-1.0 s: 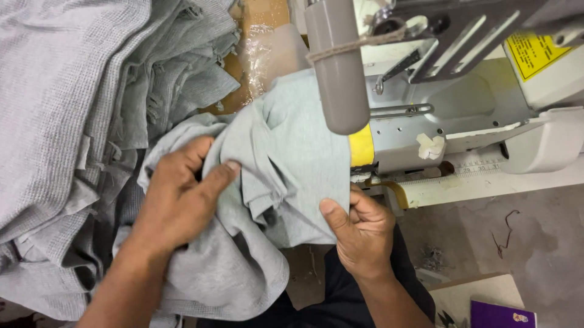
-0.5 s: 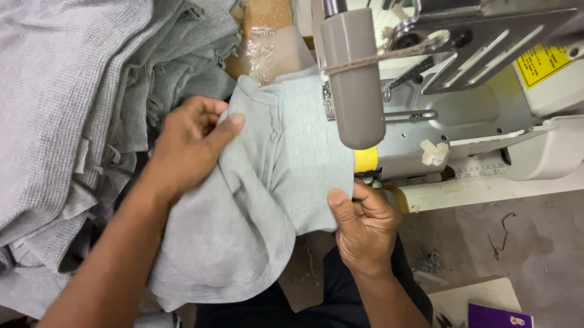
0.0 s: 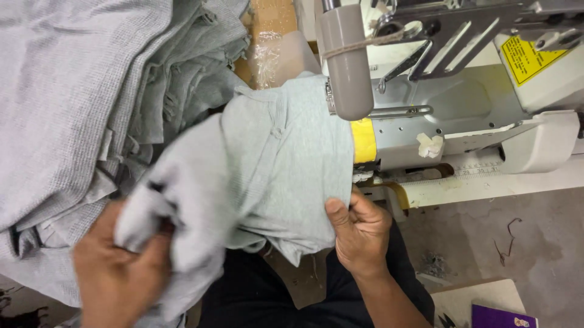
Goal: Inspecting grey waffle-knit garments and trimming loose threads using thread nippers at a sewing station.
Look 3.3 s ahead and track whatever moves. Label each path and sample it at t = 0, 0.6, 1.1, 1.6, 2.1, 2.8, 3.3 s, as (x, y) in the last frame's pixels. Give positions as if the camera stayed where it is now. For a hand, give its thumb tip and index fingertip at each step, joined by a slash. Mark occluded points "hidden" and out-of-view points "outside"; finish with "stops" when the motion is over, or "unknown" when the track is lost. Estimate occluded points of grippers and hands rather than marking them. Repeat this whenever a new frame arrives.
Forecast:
light grey knit garment: (242, 187) (270, 175) (269, 173) (262, 162) (241, 171) (255, 168) (259, 166)
left hand: (165, 228)/(160, 212) (276, 166)/(271, 164) (257, 111)/(245, 115) (261, 75)/(254, 57) (303, 129)/(306, 122) (304, 115)/(307, 111) (302, 106)/(306, 103)
right hand: (330, 204)/(325, 197) (328, 222)/(329, 223) (331, 198)/(335, 189) (337, 178)/(337, 175) (337, 166)/(338, 170) (339, 153)/(340, 162) (345, 145)/(344, 162)

